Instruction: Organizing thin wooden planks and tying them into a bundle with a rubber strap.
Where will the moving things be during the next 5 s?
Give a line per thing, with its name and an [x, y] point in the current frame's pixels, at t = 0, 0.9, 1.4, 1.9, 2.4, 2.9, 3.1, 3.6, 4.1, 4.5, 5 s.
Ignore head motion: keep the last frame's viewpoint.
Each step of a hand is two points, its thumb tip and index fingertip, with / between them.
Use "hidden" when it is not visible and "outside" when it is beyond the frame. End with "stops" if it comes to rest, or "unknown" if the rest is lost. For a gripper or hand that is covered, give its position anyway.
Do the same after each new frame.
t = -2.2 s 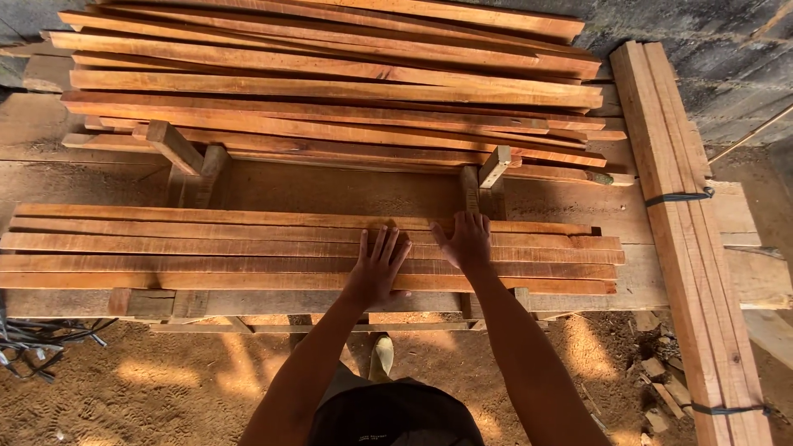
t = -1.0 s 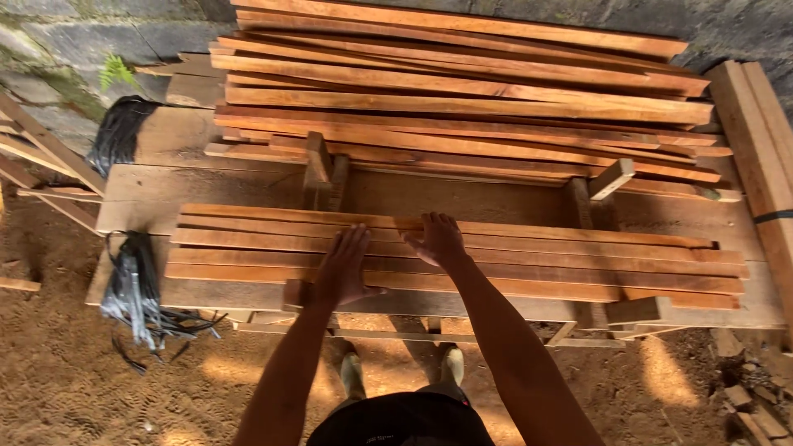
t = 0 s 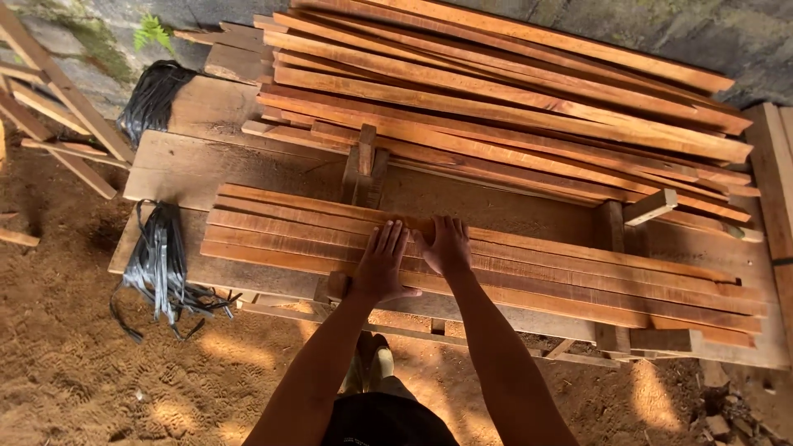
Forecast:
bundle of thin wooden planks: [477, 264] [499, 272] [484, 269] [487, 272] [484, 270] [486, 265] stops
left hand: [413, 293]/[406, 230] [317, 253]/[313, 217] [199, 203]/[207, 180] [209, 204]/[220, 186] [210, 205]/[223, 188] [212, 196]/[230, 190] [237, 194]/[250, 209] [239, 193]/[251, 208] [209, 193]/[231, 192] [220, 207]/[221, 188] [259, 233]/[248, 204]
right hand: [413, 235]/[433, 221] [421, 236]/[442, 233] [366, 237]/[397, 217] [366, 239]/[396, 215] [366, 235]/[398, 215] [366, 234]/[400, 215] [362, 234]/[397, 214] [365, 234]/[392, 214] [368, 233]/[393, 214] [371, 236]/[395, 213] [335, 226]/[349, 224]

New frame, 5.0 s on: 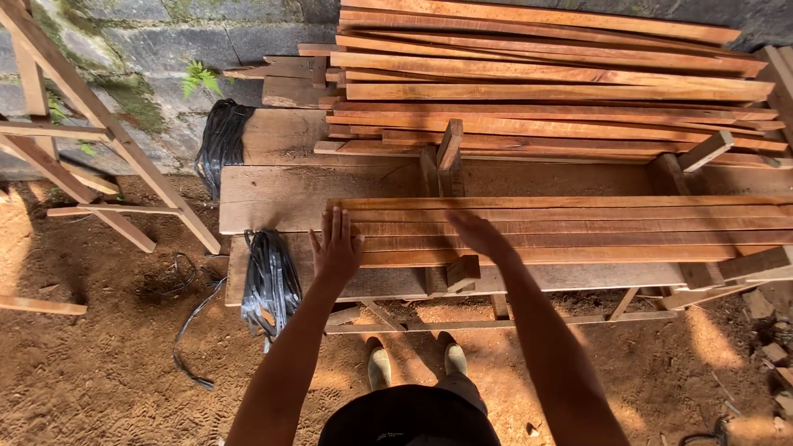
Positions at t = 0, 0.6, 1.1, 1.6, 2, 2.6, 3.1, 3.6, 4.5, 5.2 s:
black rubber strap: hidden hidden [282, 264] [301, 253] [305, 232] [445, 217] [514, 211] [517, 208] [533, 168] [588, 220]
left hand: [359, 238]/[344, 212] [354, 235]/[350, 214] [301, 258]/[295, 259] [302, 250]/[302, 252] [301, 224]/[307, 230] [442, 250]/[438, 248] [500, 219]/[500, 199] [502, 205]/[510, 206] [509, 179]/[488, 163] [562, 227]/[558, 224]
right hand: [447, 214]/[446, 214] [419, 239]/[435, 226] [424, 237]/[440, 225] [427, 240]/[440, 228] [424, 243]/[435, 230] [456, 221]/[439, 215] [533, 221]/[519, 226] [592, 231]/[583, 235] [610, 210]/[604, 222] [601, 217]/[602, 243]

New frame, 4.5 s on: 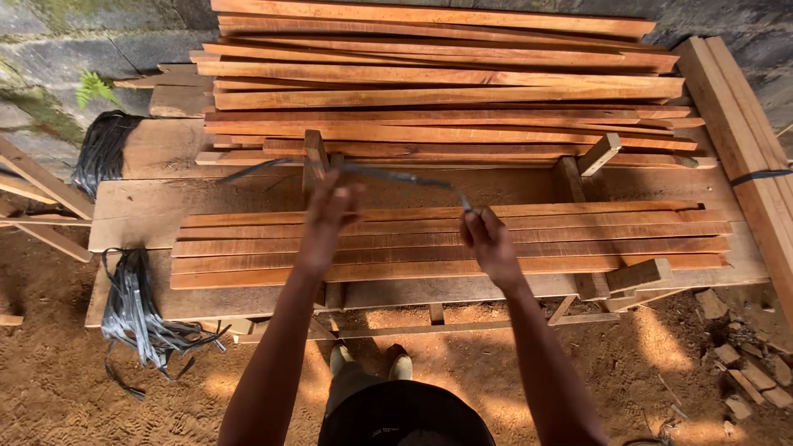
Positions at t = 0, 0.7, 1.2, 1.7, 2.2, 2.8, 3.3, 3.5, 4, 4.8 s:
black rubber strap: [382, 173] [443, 227] [435, 232] [437, 217] [461, 198] [467, 192] [446, 217] [491, 216] [481, 181] [429, 219]
left hand: [340, 187]/[336, 169] [410, 237]/[415, 232] [398, 226]/[398, 227] [364, 217]/[370, 210] [339, 199]/[341, 206] [428, 322]/[418, 323] [404, 311]/[410, 301] [392, 308]/[392, 307] [405, 296]/[398, 306] [399, 321]/[404, 309]
right hand: [473, 216]/[467, 228] [458, 224]/[460, 252] [442, 241]/[435, 235] [468, 223]/[457, 218] [463, 202]/[460, 199] [450, 195]/[449, 193] [431, 219]/[426, 223] [430, 221]/[428, 228] [426, 220]/[424, 226] [432, 243]/[425, 231]

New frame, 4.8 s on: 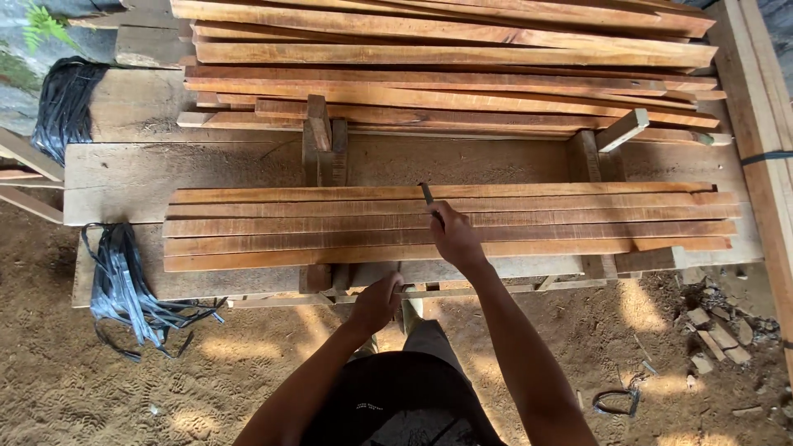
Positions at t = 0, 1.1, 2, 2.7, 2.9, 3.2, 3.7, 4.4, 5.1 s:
black rubber strap: [428, 196] [393, 196] [367, 228] [368, 232] [369, 230] [368, 229] [370, 226] stops
left hand: [395, 297]/[400, 285] [349, 244]/[357, 231] [367, 190]/[369, 186] [366, 199]/[365, 186] [372, 202]/[372, 190] [371, 211]/[367, 205] [368, 206]/[368, 202] [375, 202]/[371, 199] [377, 211]/[368, 204]
right hand: [431, 221]/[424, 209] [393, 211]/[387, 208] [390, 192]/[388, 189] [391, 199]/[392, 194] [390, 201]/[389, 193] [384, 172]/[377, 163] [385, 170]/[378, 165] [391, 186]/[391, 180] [386, 188]/[381, 187]

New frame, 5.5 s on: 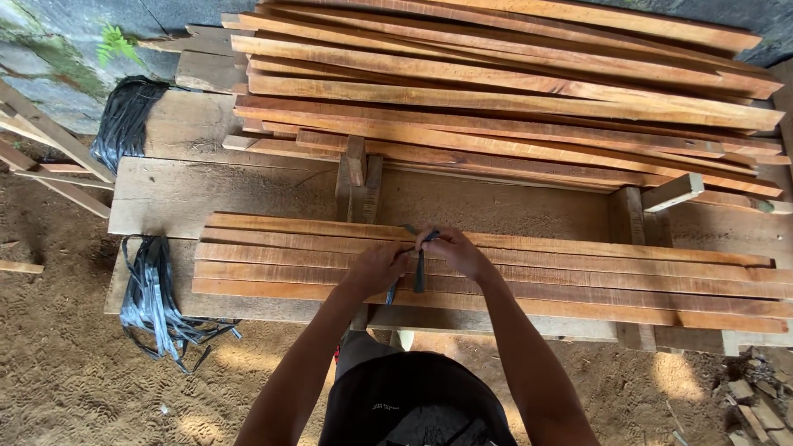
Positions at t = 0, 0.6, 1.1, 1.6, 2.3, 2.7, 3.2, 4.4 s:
left hand: [405, 257]/[404, 259] [407, 241]/[413, 261] [401, 238]/[401, 229] [404, 232]/[404, 253] [397, 238]/[399, 234] [379, 227]/[384, 229] [391, 234]/[396, 230] [387, 239]/[386, 242]
right hand: [425, 245]/[418, 246] [423, 246]/[408, 235] [417, 251]/[405, 246] [407, 243]/[408, 236] [410, 231]/[408, 233] [410, 222]/[410, 226] [404, 228]/[407, 230] [402, 214]/[408, 220]

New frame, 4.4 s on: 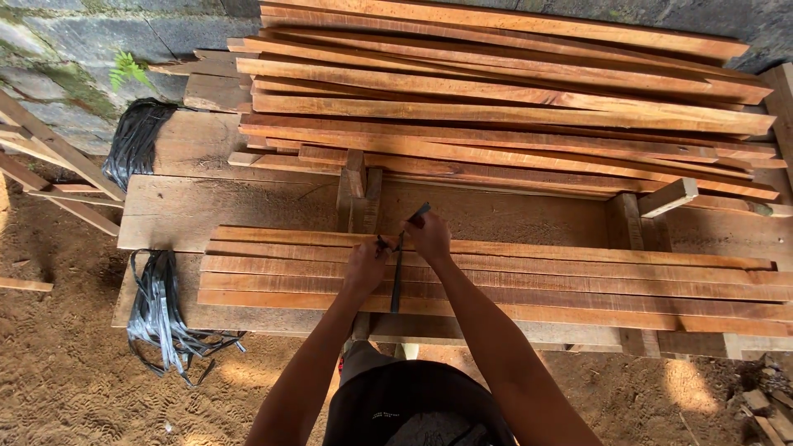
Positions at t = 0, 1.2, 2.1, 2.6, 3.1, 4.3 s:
left hand: [391, 246]/[390, 249] [386, 230]/[398, 239] [387, 245]/[395, 259] [373, 228]/[391, 242] [393, 226]/[387, 246] [385, 232]/[385, 253]
right hand: [405, 222]/[411, 228] [403, 221]/[410, 220] [419, 200]/[408, 209] [414, 200]/[395, 211] [403, 206]/[406, 211] [399, 221]/[397, 226]

